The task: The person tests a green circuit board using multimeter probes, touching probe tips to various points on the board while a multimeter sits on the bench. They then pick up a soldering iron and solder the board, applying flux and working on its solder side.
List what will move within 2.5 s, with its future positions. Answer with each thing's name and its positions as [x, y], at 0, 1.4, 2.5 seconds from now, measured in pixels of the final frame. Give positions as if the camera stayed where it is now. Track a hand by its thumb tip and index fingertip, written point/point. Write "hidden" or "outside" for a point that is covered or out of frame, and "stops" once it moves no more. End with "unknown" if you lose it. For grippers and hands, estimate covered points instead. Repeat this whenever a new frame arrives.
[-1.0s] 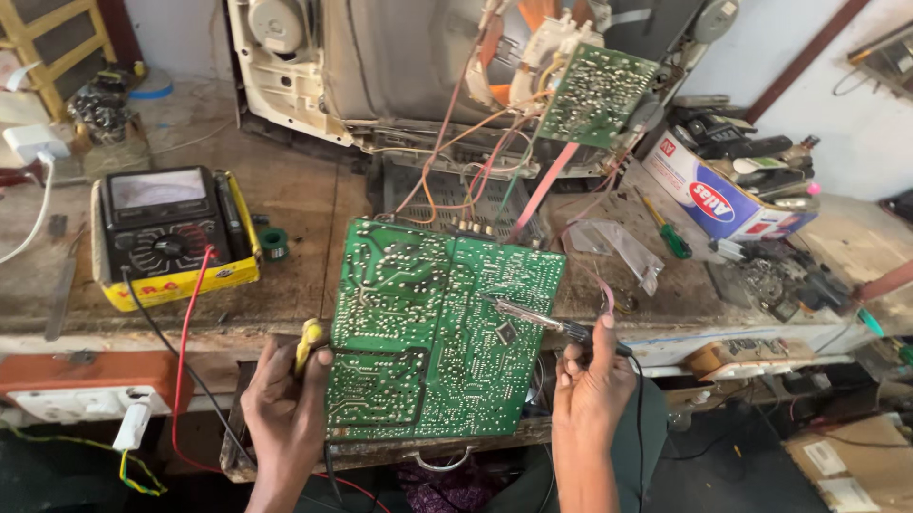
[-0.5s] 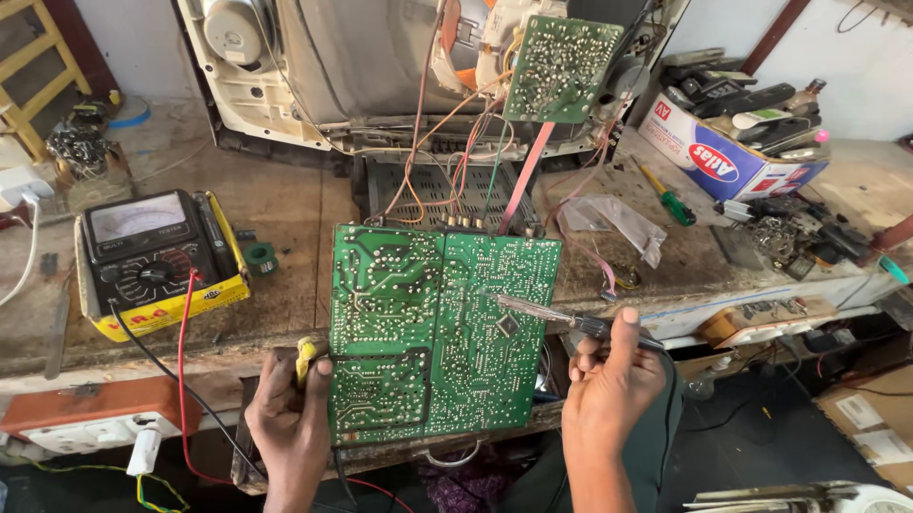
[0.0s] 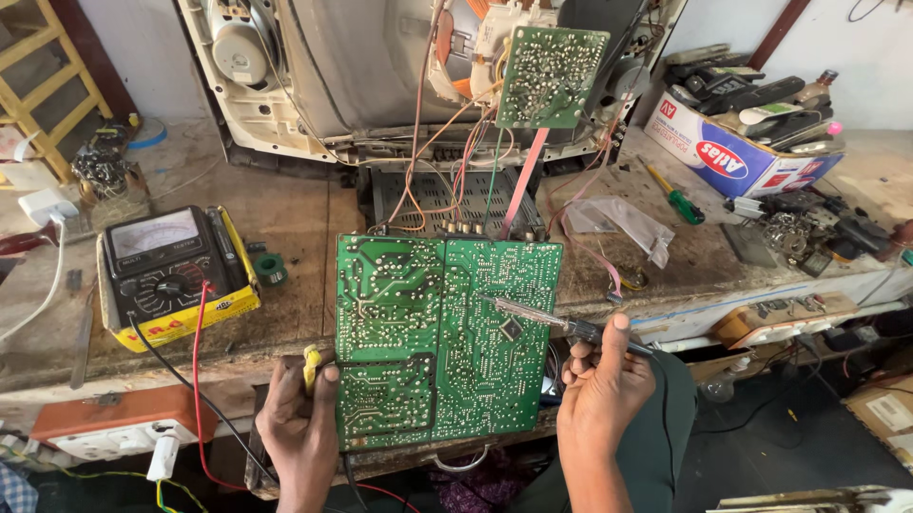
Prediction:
soldering iron: [565, 326] [543, 362] [513, 358]
right hand: [623, 319]/[603, 355] [582, 384]/[566, 367] [547, 386]/[533, 361]

